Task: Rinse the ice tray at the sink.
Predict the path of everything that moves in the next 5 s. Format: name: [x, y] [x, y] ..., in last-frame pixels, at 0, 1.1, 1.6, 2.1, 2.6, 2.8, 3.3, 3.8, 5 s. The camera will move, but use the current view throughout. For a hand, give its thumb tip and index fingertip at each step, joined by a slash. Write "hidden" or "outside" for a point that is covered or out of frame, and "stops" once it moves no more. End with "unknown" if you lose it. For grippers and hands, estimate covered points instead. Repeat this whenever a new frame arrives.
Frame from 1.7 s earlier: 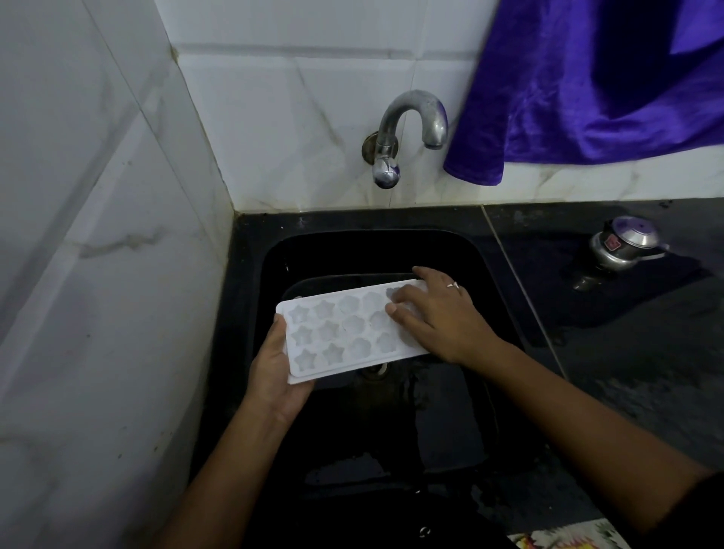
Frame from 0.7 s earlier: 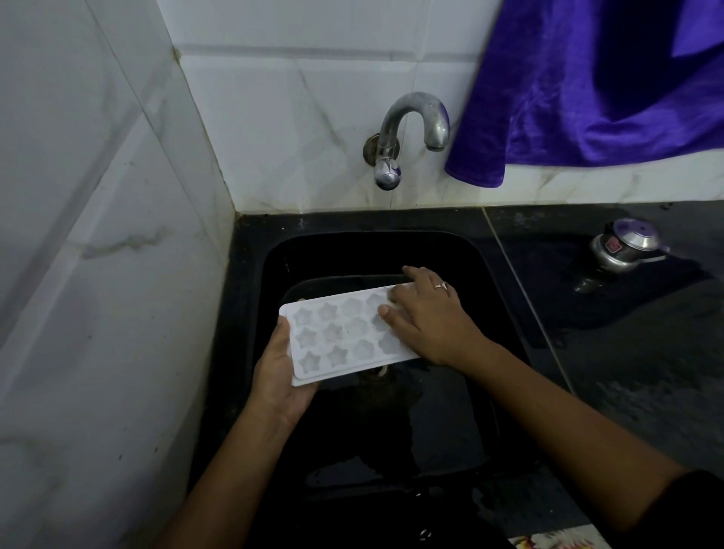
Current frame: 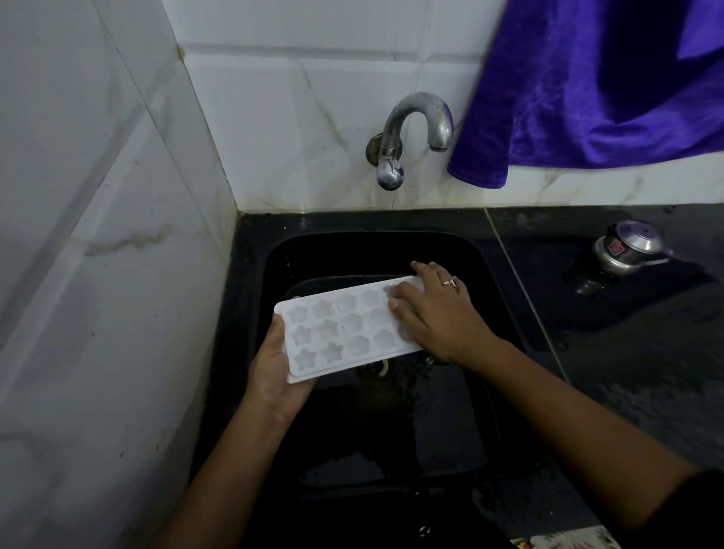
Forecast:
right hand: [393, 300]/[391, 293] [394, 304]/[392, 297] [389, 307]/[388, 298] [375, 315]/[375, 305] [374, 308]/[378, 303] [374, 313]/[373, 302] [369, 314]/[371, 304] [366, 309]/[371, 302] [364, 310]/[371, 304]

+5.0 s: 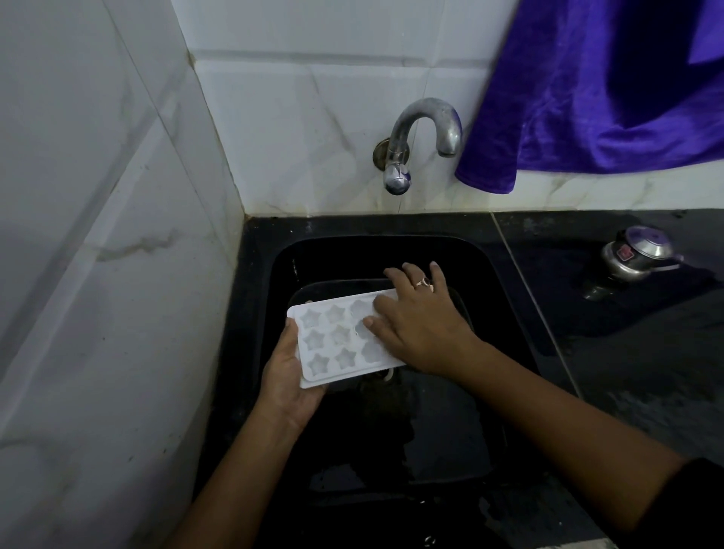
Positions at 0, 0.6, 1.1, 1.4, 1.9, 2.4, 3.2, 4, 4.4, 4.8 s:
right hand: [371, 315]/[378, 309] [372, 307]/[374, 308] [377, 311]/[376, 304] [369, 308]/[374, 307] [374, 312]/[372, 306] [371, 318]/[372, 313] [373, 310]/[378, 307] [375, 317]/[375, 310] [376, 311]/[385, 310] [362, 323]/[362, 309]

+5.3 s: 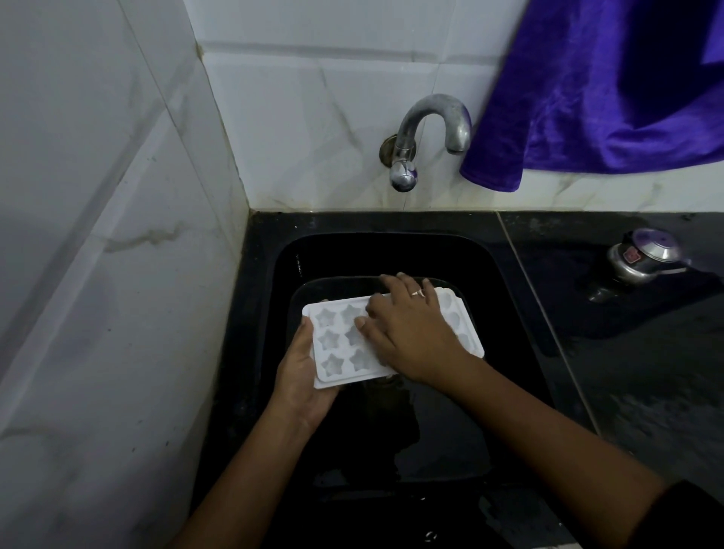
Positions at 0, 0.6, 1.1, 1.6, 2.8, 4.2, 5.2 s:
white plastic ice tray: [391, 336] [391, 334] [386, 333] [377, 333] [377, 332] [384, 339] [394, 337]
right hand: [361, 321]/[368, 315] [362, 321]/[367, 311] [366, 315]/[368, 306] [362, 322]/[361, 308] [364, 319]/[364, 307] [349, 329]/[349, 315] [343, 331]/[348, 319]

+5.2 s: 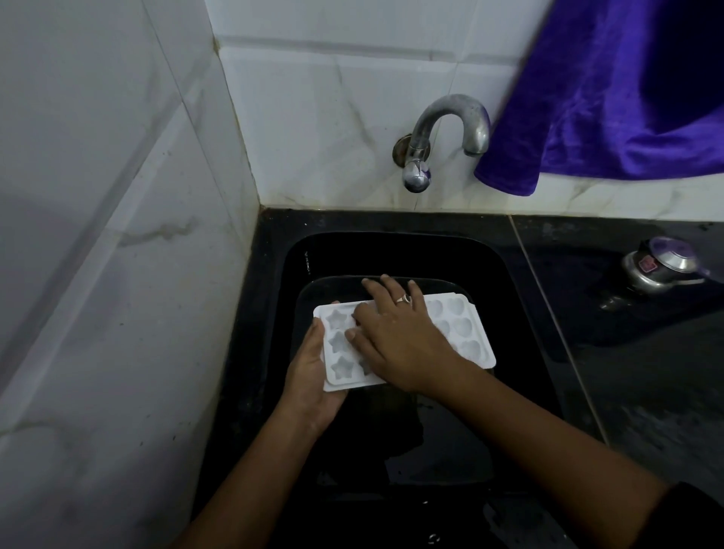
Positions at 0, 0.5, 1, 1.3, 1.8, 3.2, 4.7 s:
right hand: [352, 332]/[357, 319] [355, 328]/[352, 310] [339, 330]/[340, 319] [339, 329]/[340, 319] [336, 338]/[336, 320] [335, 341]/[336, 324] [335, 351]/[334, 339]

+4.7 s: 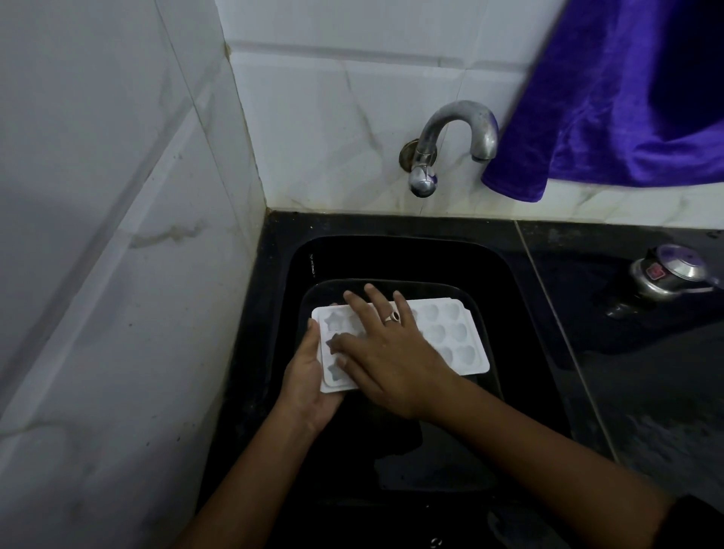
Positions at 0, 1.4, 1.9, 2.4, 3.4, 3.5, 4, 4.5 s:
white plastic ice tray: [399, 343] [389, 341] [406, 345] [388, 344] [386, 337] [395, 336] [394, 335] [405, 333]
left hand: [316, 319]/[360, 321] [308, 319]/[351, 320] [315, 323]/[356, 323] [302, 323]/[348, 323] [304, 320]/[346, 317] [310, 319]/[351, 317] [313, 316]/[354, 313] [316, 315]/[351, 308]
right hand: [340, 355]/[339, 342] [338, 365]/[334, 340] [336, 363]/[339, 346] [358, 380]/[345, 343] [361, 352]/[356, 335] [360, 349]/[362, 337] [375, 348]/[365, 330] [373, 355]/[369, 333]

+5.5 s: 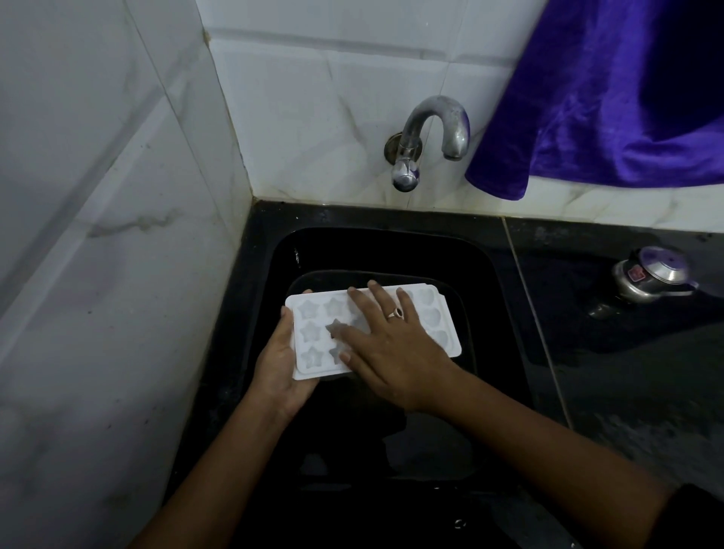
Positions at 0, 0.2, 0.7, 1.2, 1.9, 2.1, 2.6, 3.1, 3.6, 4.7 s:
white plastic ice tray: [372, 329] [380, 328] [384, 332] [376, 333] [365, 329] [374, 331] [365, 330] [375, 332] [368, 334] [380, 342]
left hand: [292, 308]/[335, 303] [292, 307]/[331, 306] [297, 308]/[340, 308] [285, 309]/[324, 299] [284, 309]/[313, 297] [290, 311]/[320, 298] [284, 309]/[317, 299] [288, 315]/[316, 303] [284, 321]/[311, 307] [303, 327]/[327, 316]
right hand: [343, 343]/[342, 325] [340, 349]/[342, 327] [343, 343]/[352, 330] [355, 346]/[359, 331] [354, 351]/[356, 327] [358, 338]/[362, 326] [362, 341]/[361, 323] [359, 350]/[363, 331] [398, 357]/[383, 324] [411, 348]/[403, 331]

